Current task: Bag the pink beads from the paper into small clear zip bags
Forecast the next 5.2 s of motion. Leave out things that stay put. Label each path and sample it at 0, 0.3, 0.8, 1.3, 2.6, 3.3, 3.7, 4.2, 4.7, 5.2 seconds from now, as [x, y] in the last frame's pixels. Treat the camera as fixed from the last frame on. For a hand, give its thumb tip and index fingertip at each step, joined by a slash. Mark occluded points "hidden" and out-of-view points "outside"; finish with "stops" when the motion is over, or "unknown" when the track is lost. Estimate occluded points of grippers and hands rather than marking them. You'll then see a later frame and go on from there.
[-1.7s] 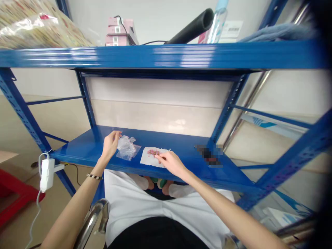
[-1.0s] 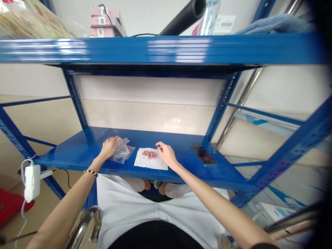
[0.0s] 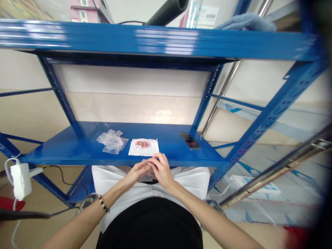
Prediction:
small clear zip bag: [147, 173] [149, 174] [148, 176] hidden hidden [137, 166] [138, 165] [139, 167] stops
left hand: [150, 166]/[155, 163] [152, 172]/[158, 171] [151, 174]/[152, 172] [148, 176]/[148, 173] [149, 194]/[151, 186] [144, 166]/[140, 168] [147, 166]/[142, 168] stops
right hand: [152, 163]/[148, 162] [149, 167]/[148, 168] [147, 169]/[149, 170] [144, 180]/[139, 177] [144, 199]/[143, 194] [151, 155]/[146, 155] [149, 144]/[148, 146] [149, 146]/[148, 148] [142, 155]/[141, 158] [140, 160]/[138, 164]

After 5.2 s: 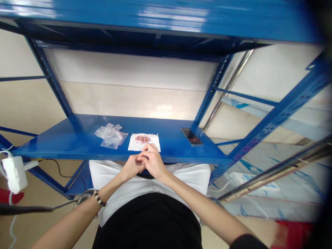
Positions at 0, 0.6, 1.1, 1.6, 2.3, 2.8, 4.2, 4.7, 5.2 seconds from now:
small clear zip bag: [140, 163] [139, 164] [139, 165] [139, 163] [141, 166] [137, 168] [137, 169] [135, 168] [136, 165]
left hand: [146, 164]/[143, 165] [150, 162]/[146, 167] [151, 164]/[147, 168] [150, 163]/[145, 171] [148, 167]/[145, 172] [147, 159]/[144, 163] [147, 160]/[145, 164] [141, 156]/[138, 162] [142, 154]/[140, 159]
right hand: [140, 155]/[138, 159] [149, 138]/[150, 139] [149, 139]/[150, 141] [140, 155]/[141, 159] [142, 158]/[140, 163] [149, 138]/[148, 141] [149, 141]/[149, 143] [152, 138]/[150, 138] [148, 138]/[148, 139]

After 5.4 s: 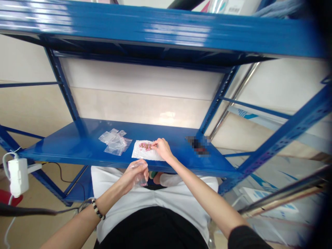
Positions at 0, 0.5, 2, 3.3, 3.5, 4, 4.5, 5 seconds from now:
small clear zip bag: [140, 176] [139, 176] [141, 177] [142, 178] [141, 178] [147, 187] [149, 195] [153, 180]
left hand: [148, 164]/[145, 169] [147, 164]/[144, 171] [150, 166]/[148, 171] [152, 172]/[148, 173] [152, 171]/[149, 172] [156, 186]/[157, 184] [157, 185]/[159, 186] [153, 170]/[155, 171]
right hand: [151, 146]/[151, 146] [151, 146]/[150, 147] [152, 146]/[150, 147] [151, 146]/[151, 148] [152, 145]/[152, 147] [148, 175]/[147, 178] [153, 176]/[153, 183] [157, 169]/[158, 175]

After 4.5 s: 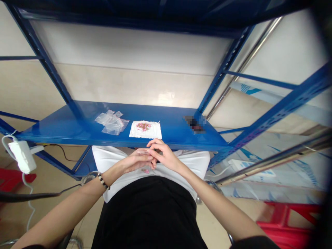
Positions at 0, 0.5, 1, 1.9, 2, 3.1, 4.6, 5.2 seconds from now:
small clear zip bag: [147, 166] [150, 155] [148, 154] [151, 151] [151, 152] [150, 156] [152, 161] [152, 155]
left hand: [154, 158]/[156, 159] [150, 146]/[152, 148] [147, 143]/[147, 147] [147, 143]/[147, 144] [147, 144]/[148, 146] [146, 145]/[146, 147] [151, 150]/[152, 152] [149, 147]/[149, 149]
right hand: [150, 150]/[151, 157] [154, 145]/[155, 150] [155, 144]/[156, 140] [156, 144]/[157, 138] [154, 146]/[154, 147] [156, 147]/[155, 154] [153, 150]/[154, 155] [154, 147]/[154, 152]

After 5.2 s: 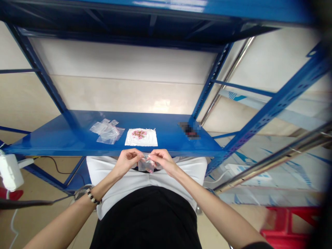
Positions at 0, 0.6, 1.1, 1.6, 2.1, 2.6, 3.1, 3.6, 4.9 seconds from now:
small clear zip bag: [147, 163] [147, 165] [157, 152] [171, 132] [170, 135] stops
small clear zip bag: hidden hidden hidden [110, 132] [110, 132] [113, 128] [122, 120] [143, 161] [146, 162]
left hand: [144, 155]/[144, 158] [146, 156]/[146, 160] [143, 150]/[146, 148] [139, 149]/[143, 146] [147, 171]/[151, 173] [140, 159]/[145, 161] [128, 146]/[129, 149] [147, 159]/[152, 161] [145, 160]/[148, 161]
right hand: [149, 155]/[149, 160] [148, 157]/[149, 160] [160, 142]/[158, 146] [172, 127]/[175, 123] [122, 130]/[123, 130] [122, 125]/[121, 126] [135, 119]/[134, 121] [150, 156]/[148, 158] [149, 158]/[144, 159]

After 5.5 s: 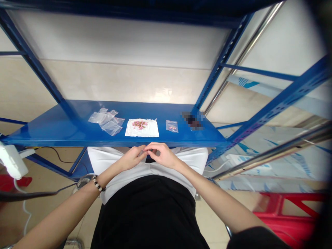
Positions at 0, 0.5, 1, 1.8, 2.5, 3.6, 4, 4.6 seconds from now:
left hand: [149, 153]/[150, 154] [149, 157]/[147, 156] [147, 152]/[148, 153] [151, 165]/[154, 160] [146, 160]/[149, 161] [149, 167]/[150, 164] [147, 169]/[149, 166] [146, 170]/[149, 167]
right hand: [149, 152]/[143, 151] [150, 157]/[145, 161] [150, 154]/[141, 151] [147, 169]/[144, 168] [145, 170]/[146, 171] [146, 173]/[144, 173] [144, 176]/[143, 175] [144, 178]/[146, 176]

